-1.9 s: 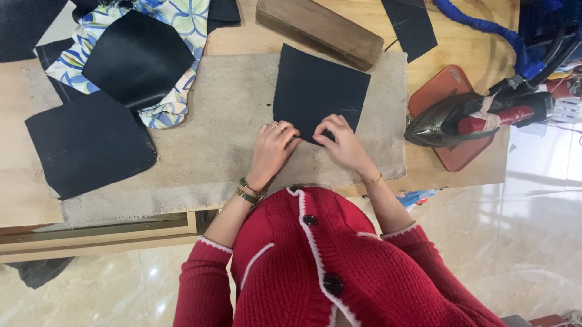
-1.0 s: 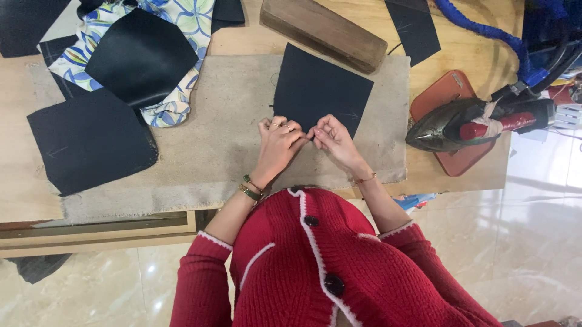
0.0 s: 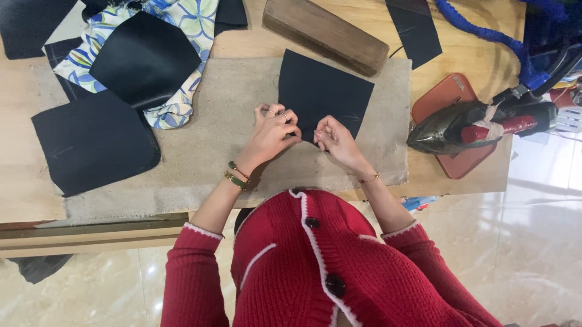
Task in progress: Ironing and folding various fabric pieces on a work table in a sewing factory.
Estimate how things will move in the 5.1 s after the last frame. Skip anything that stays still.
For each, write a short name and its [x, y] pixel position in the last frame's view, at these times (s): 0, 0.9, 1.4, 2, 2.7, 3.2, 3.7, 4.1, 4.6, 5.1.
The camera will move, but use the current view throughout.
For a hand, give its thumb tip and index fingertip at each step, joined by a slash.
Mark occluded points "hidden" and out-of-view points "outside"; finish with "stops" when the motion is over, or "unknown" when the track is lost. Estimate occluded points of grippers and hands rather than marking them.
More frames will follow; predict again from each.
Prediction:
black fabric pocket piece: [324, 97] [324, 97] [324, 96] [322, 96] [322, 96] [323, 97] [322, 96] [317, 98] [316, 98] [309, 99]
left hand: [301, 139]/[297, 136] [308, 146]/[307, 135] [310, 143]/[303, 140] [300, 143]/[294, 139] [288, 138]/[285, 131] [273, 124]/[269, 122] [281, 121]/[273, 121] [269, 115]/[265, 113] [264, 109]/[262, 109] [244, 119]/[246, 111]
right hand: [318, 132]/[316, 132] [317, 131]/[315, 131] [318, 131]/[316, 132] [309, 145]/[307, 142] [308, 145]/[307, 142] [307, 145]/[306, 142] [303, 134]/[300, 126] [279, 99]/[275, 97] [278, 99]/[276, 101] [336, 98]/[351, 73]

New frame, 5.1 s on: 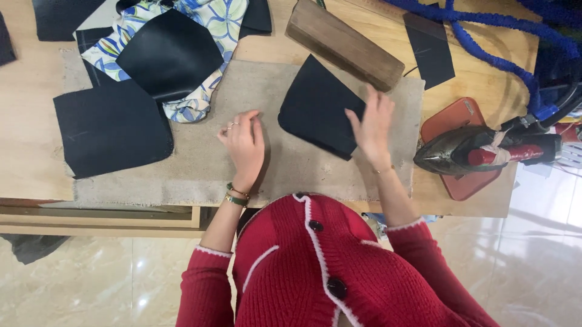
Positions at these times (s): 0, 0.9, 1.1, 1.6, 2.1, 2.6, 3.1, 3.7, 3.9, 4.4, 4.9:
black fabric pocket piece: [322, 107] [349, 107] [349, 108] [346, 109] stops
left hand: [257, 120]/[260, 113] [293, 135]/[302, 125] [296, 143]/[314, 133] [295, 145]/[308, 138] [310, 140]/[314, 134] [310, 140]/[310, 139] [305, 135]/[312, 128] [313, 145]/[313, 139] stops
right hand: [348, 109]/[365, 86] [322, 134]/[323, 133] [317, 136]/[318, 135] [319, 138]/[318, 136] [317, 149]/[320, 139] [316, 146]/[319, 142] [311, 141]/[314, 139] [321, 152]/[323, 141] [320, 148]/[322, 144] [345, 147]/[346, 146] [352, 143]/[356, 142]

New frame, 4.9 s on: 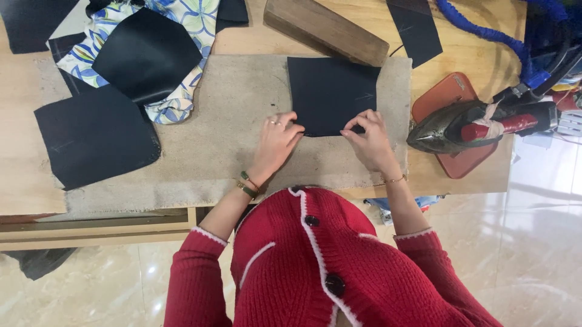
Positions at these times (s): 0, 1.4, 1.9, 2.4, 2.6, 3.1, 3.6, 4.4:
left hand: [300, 134]/[302, 130] [315, 156]/[313, 136] [310, 156]/[304, 136] [309, 161]/[305, 135] [308, 160]/[305, 135] [311, 162]/[305, 135] [315, 159]/[306, 134] [316, 158]/[314, 133]
right hand: [344, 130]/[347, 129] [323, 132]/[333, 137] [323, 132]/[333, 137] [324, 133]/[333, 137] [323, 132]/[333, 137] [323, 132]/[332, 136] [322, 133]/[332, 137] [362, 130]/[365, 129]

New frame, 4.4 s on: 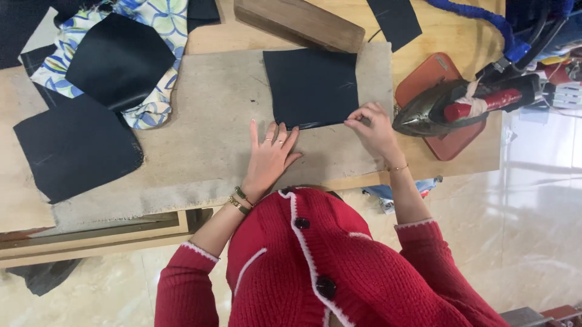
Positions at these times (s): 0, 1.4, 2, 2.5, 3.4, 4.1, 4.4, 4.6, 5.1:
blue and white floral cloth: [162, 89] [162, 89] [162, 89] [162, 89] hidden [379, 143] [379, 143] [377, 143] [487, 3]
left hand: [302, 153]/[297, 128] [346, 149]/[341, 117] [360, 150]/[347, 117] [358, 151]/[343, 124] [357, 151]/[349, 115] [323, 139]/[307, 131] [317, 139]/[305, 129] [328, 135]/[307, 128] [359, 151]/[349, 115]
right hand: [345, 121]/[349, 119] [349, 142]/[354, 118] [354, 145]/[358, 119] [295, 99]/[290, 77] unknown

